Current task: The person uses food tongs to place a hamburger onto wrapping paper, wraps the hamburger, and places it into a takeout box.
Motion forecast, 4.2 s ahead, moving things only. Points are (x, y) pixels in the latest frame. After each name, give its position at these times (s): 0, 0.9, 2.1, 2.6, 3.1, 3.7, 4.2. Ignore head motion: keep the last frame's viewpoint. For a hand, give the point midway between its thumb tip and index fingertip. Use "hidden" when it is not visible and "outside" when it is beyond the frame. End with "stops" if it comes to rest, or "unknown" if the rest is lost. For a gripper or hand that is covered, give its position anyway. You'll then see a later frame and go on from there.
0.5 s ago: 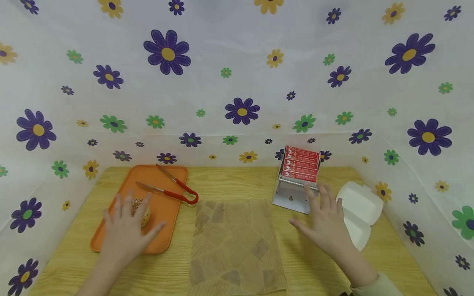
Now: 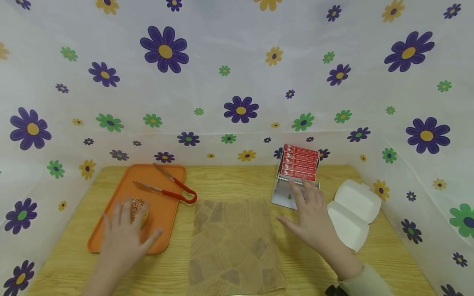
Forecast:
left hand: (160, 213) (153, 226) (143, 253) stops
right hand: (283, 196) (247, 188) (191, 182) (185, 188) (187, 192) (190, 190) (190, 186)

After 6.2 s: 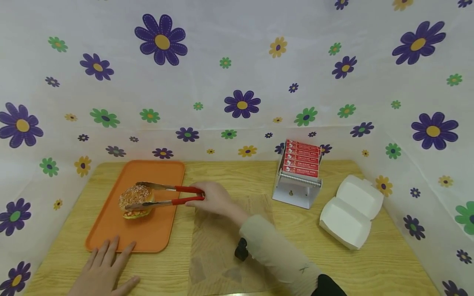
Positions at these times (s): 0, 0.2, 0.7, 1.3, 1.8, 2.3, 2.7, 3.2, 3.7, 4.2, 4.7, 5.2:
red-handled metal tongs: (173, 195) (180, 190) (214, 186) (259, 199) (270, 218) (276, 231) (276, 233) (277, 228) (273, 220) (269, 210) (262, 202) (254, 194)
sesame-seed hamburger: (136, 202) (143, 196) (177, 188) (219, 195) (232, 215) (238, 229) stops
left hand: (145, 256) (145, 256) (144, 257) (144, 256) (143, 256) (144, 257) (143, 256) (143, 256) (143, 256) (143, 254) (144, 252) (167, 232)
right hand: (190, 196) (197, 192) (230, 188) (274, 202) (287, 223) (292, 234) (291, 237) (292, 232) (288, 226) (283, 218) (277, 209) (268, 200)

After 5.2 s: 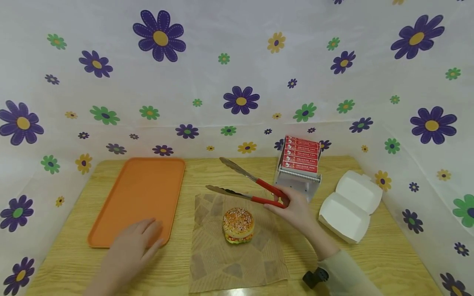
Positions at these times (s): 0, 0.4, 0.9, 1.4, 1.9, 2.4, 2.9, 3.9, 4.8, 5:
red-handled metal tongs: (253, 190) (246, 185) (234, 185) (225, 181) (220, 184) (212, 184) (195, 183) (151, 196) (145, 202) (146, 201)
left hand: (168, 228) (196, 209) (219, 196) (221, 188) (216, 188) (208, 187) (192, 186) (146, 195) (142, 202) (141, 200)
right hand: (267, 196) (259, 193) (248, 192) (240, 192) (233, 194) (231, 197) (246, 200) (266, 226) (264, 246) (264, 249)

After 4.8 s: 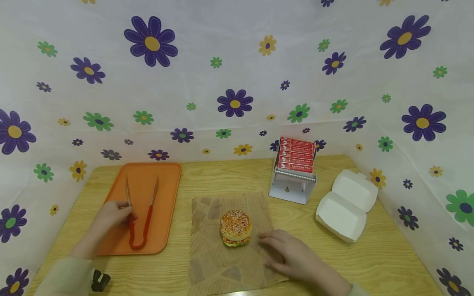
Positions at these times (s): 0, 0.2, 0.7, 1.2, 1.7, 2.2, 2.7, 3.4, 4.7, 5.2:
left hand: (138, 207) (137, 205) (137, 205) (136, 202) (158, 194) (183, 195) (197, 200) (201, 196) (241, 223) (239, 230)

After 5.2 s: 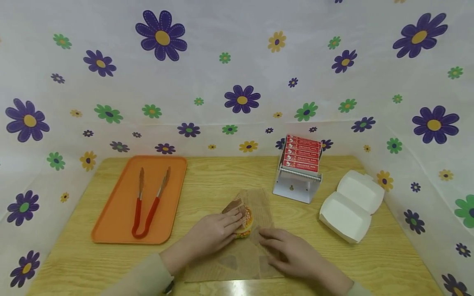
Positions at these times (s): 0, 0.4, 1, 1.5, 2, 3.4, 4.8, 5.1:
brown wrapping paper: (236, 240) (237, 240) (236, 240) (233, 232) stops
left hand: (242, 225) (239, 226) (236, 227) (236, 227) (232, 228) (234, 228) (237, 223) (237, 223)
right hand: (264, 247) (272, 251) (269, 245) (255, 215) (241, 208) (241, 207) (267, 197) (269, 196)

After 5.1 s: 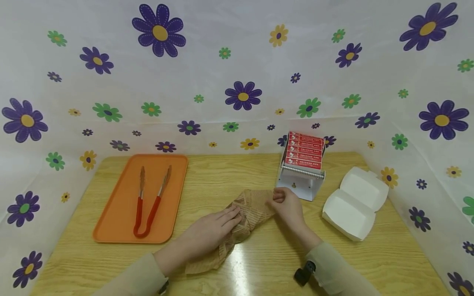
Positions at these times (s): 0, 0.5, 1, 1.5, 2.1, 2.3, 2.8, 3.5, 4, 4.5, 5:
brown wrapping paper: (235, 229) (234, 229) (232, 233) (232, 234) (231, 234) (231, 233) (231, 233) (231, 234) (230, 236) stops
left hand: (239, 222) (239, 222) (239, 222) (240, 221) (238, 222) (238, 221) (237, 217) (236, 219) (236, 219) (232, 226) (207, 266)
right hand: (271, 194) (264, 192) (250, 208) (243, 216) (245, 214) (251, 211) (259, 213) (259, 214) (243, 217) stops

